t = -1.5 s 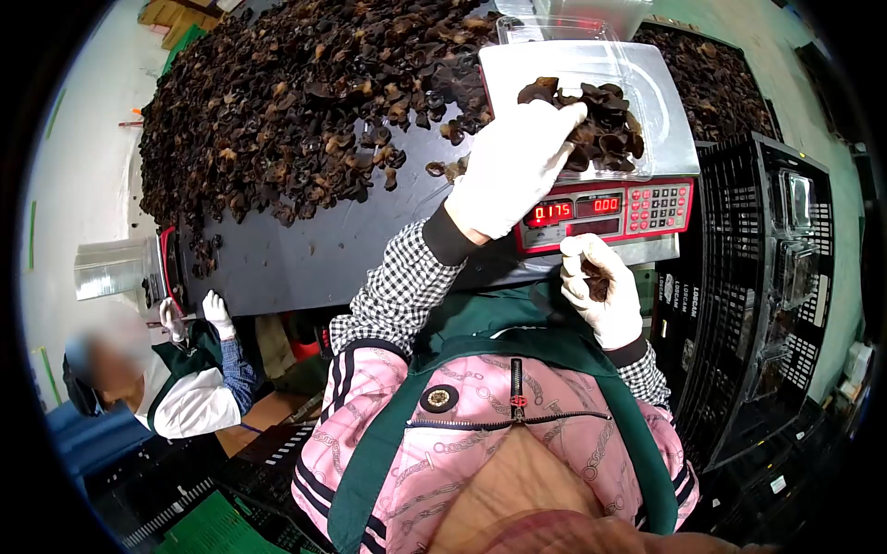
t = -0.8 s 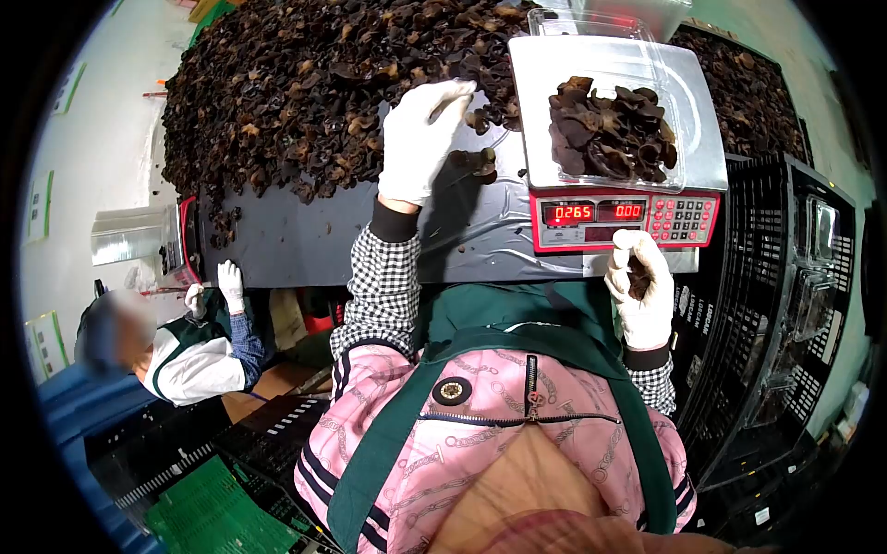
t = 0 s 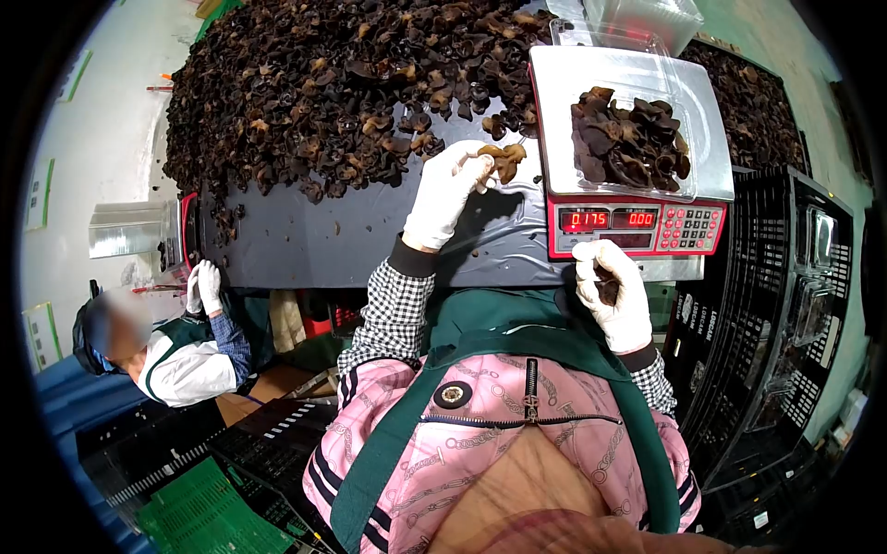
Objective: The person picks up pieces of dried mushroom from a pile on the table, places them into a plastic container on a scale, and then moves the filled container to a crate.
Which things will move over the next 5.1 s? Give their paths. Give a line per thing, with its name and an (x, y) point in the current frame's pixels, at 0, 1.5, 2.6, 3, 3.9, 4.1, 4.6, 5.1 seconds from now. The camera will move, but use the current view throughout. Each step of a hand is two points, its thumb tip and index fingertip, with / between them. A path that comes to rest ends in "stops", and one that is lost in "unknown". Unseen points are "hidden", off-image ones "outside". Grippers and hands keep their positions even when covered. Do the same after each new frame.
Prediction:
dark brown mushroom piece: (606, 285) (676, 280) (706, 278) (702, 270) (709, 227) (685, 151) hidden hidden
light brown mushroom piece: (503, 161) (654, 111) hidden hidden hidden hidden hidden hidden
tan ruffled mushroom piece: hidden hidden (556, 27) (558, 26) (479, 98) (443, 149) (449, 155) (455, 160)
left hand: (486, 160)/(493, 152) (623, 116)/(642, 96) (559, 41)/(543, 20) (558, 41)/(550, 23) (445, 76)/(475, 84) (429, 132)/(441, 128) (469, 101)/(467, 84) (633, 87)/(642, 75)
right hand: (604, 251)/(581, 251) (711, 253)/(676, 223) (726, 247)/(709, 226) (720, 238)/(701, 219) (739, 210)/(713, 166) (692, 127)/(685, 87) (709, 133)/(711, 105) (716, 168)/(717, 147)

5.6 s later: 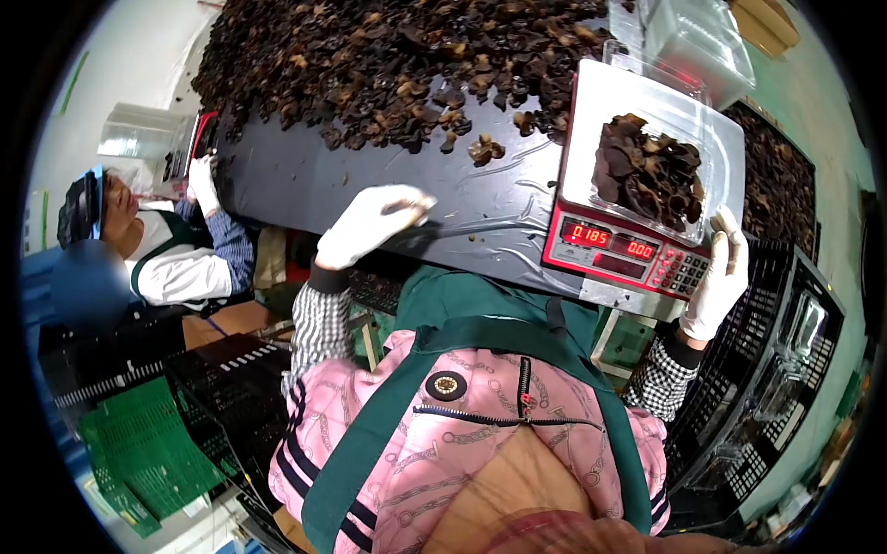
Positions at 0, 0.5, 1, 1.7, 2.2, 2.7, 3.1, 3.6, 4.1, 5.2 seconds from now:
clear plastic clamshell container: (651, 163) (651, 163) (651, 163) (659, 162) (660, 164) (658, 163) (659, 164) (651, 196) (758, 463) hidden
left hand: (419, 213)/(429, 207) (410, 178)/(409, 166) (581, 152)/(605, 137) (623, 68)/(613, 56) (620, 208)/(626, 175) (592, 181)/(587, 116) (587, 190)/(595, 142) (612, 242)/(613, 183) (620, 257)/(632, 225) (498, 123)/(503, 112)
right hand: (721, 235)/(724, 213) (723, 236)/(726, 212) (721, 256)/(726, 237) (709, 245)/(705, 228) (719, 232)/(696, 227) (707, 234)/(693, 229) (689, 216)/(676, 207) (678, 288)/(686, 257) (767, 480)/(765, 483) (718, 65)/(709, 50)

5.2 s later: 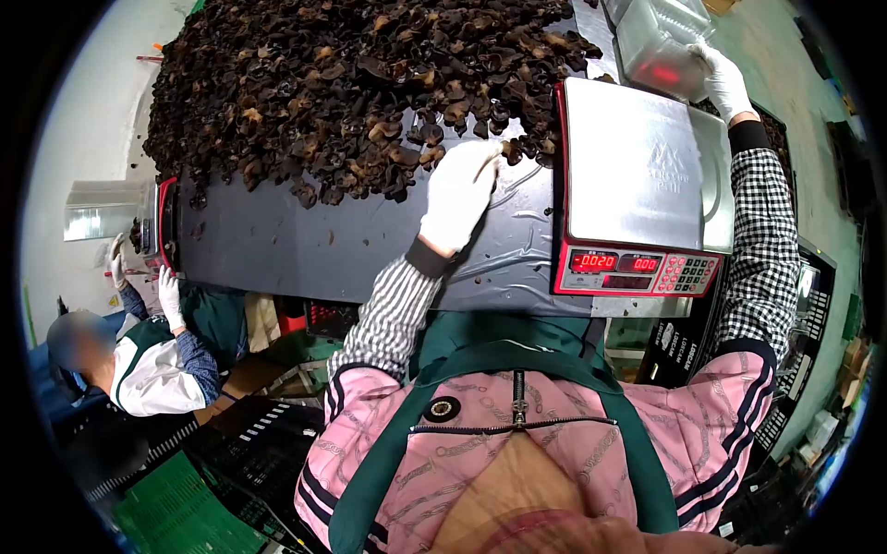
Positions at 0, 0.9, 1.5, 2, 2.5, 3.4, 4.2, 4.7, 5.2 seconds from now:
clear plastic clamshell container: (668, 58) (666, 162) (653, 176) stops
small brown mushroom pieces: (502, 150) (660, 180) (670, 180) stops
handful of brown mushroom pieces: hidden hidden hidden (522, 280) (563, 252) (644, 193) stops
handful of dark mushroom pieces: hidden hidden hidden hidden hidden hidden (487, 274) (514, 282) (508, 288)
left hand: (491, 162)/(495, 148) (643, 193)/(659, 162) (543, 178)/(542, 165) (479, 187)/(479, 169) (438, 135)/(432, 117) (421, 304)/(423, 294) (467, 265)/(473, 249) (463, 189)/(472, 173) (465, 251)/(466, 234)
right hand: (695, 59)/(686, 45) (655, 237)/(636, 200) (592, 294)/(593, 263) (525, 254)/(500, 246) (556, 233)/(546, 216) (499, 276)/(488, 266) (510, 237)/(472, 238) (516, 263)/(490, 238) (510, 272)/(486, 231)

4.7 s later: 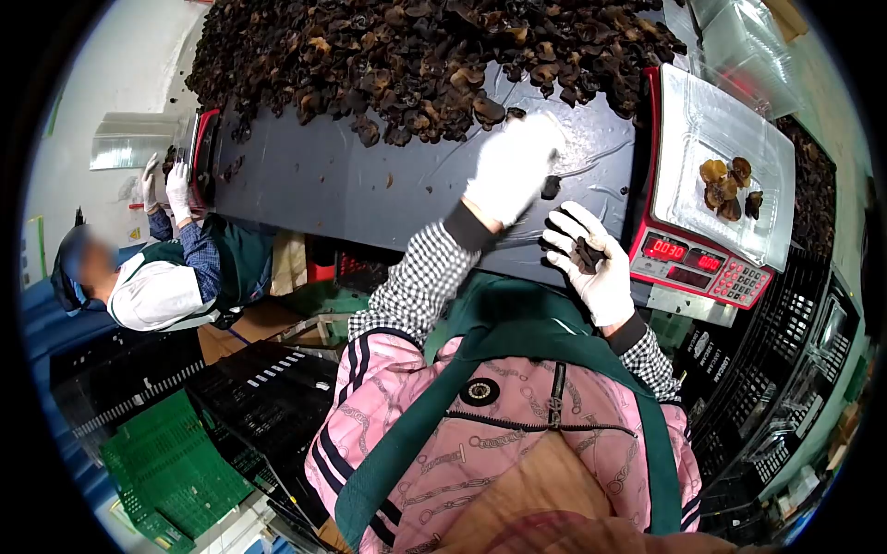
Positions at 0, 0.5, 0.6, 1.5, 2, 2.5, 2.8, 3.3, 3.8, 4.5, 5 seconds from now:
handful of dark mushroom pieces: (586, 255) (582, 260) (573, 261) (583, 284) (574, 286) (567, 250) (565, 241) (756, 189) (732, 193) hidden hidden
left hand: (548, 149)/(561, 134) (546, 213)/(549, 195) (525, 152)/(529, 137) (576, 251)/(586, 241) (511, 134)/(512, 119) (534, 179)/(548, 160) (554, 159)/(559, 145) (744, 192)/(753, 183) (546, 170)/(548, 141) (412, 130)/(385, 106) (510, 128)/(497, 101)
right hand: (592, 235)/(566, 205) (588, 242)/(565, 197) (585, 247)/(563, 226) (590, 262)/(573, 229) (584, 265)/(573, 255) (571, 255)/(573, 224) (567, 247)/(567, 226) (751, 186)/(766, 164) (756, 174)/(769, 164) (582, 255)/(570, 238) (554, 249)/(546, 236)

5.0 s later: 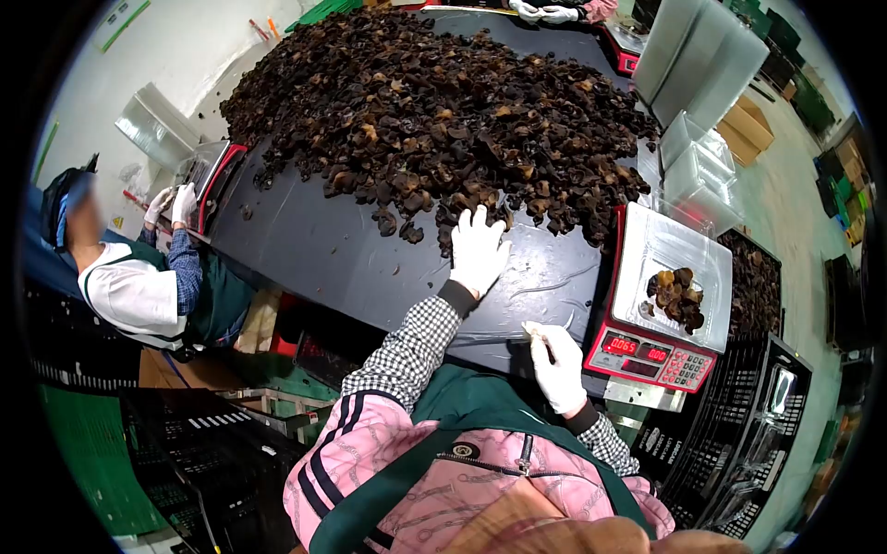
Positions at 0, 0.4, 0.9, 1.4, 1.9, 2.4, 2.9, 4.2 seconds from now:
handful of dark mushroom pieces: hidden hidden hidden (536, 326) (547, 315) (558, 311) (564, 327) (722, 316)
left hand: (507, 245)/(501, 222) (539, 304)/(552, 279) (478, 266)/(469, 231) (513, 222)/(527, 209) (532, 261)/(536, 243) (552, 304)/(561, 278) (548, 248)/(553, 241) (639, 283)/(642, 278)
right hand: (534, 338)/(530, 327) (540, 333)/(537, 323) (545, 331)/(540, 323) (547, 325)/(540, 313) (560, 302)/(544, 292) (577, 297)/(551, 289) (570, 306)/(553, 293) (714, 307)/(727, 292)

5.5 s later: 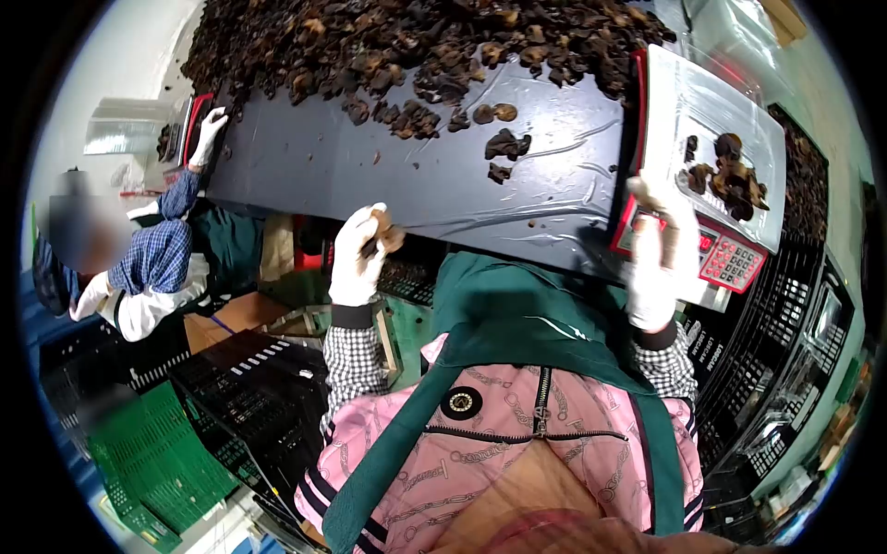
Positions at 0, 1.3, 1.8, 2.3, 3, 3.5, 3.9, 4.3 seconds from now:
handful of dark mushroom pieces: (506, 148) (542, 164) (549, 170) (555, 183) (551, 213) (546, 213) (536, 209) (524, 199)
left hand: (386, 228)/(388, 215) (522, 171)/(528, 143) (537, 175)/(545, 150) (432, 173)/(439, 155) (442, 126)/(438, 113) (440, 161)/(447, 143) (329, 212)/(308, 196) (462, 142)/(463, 118)
right hand: (647, 217)/(657, 185) (585, 159)/(546, 148) (581, 164)/(545, 155) (563, 171)/(543, 157) (551, 171)/(553, 197) (546, 173)/(551, 198) (531, 179)/(518, 180) (513, 174)/(506, 148)

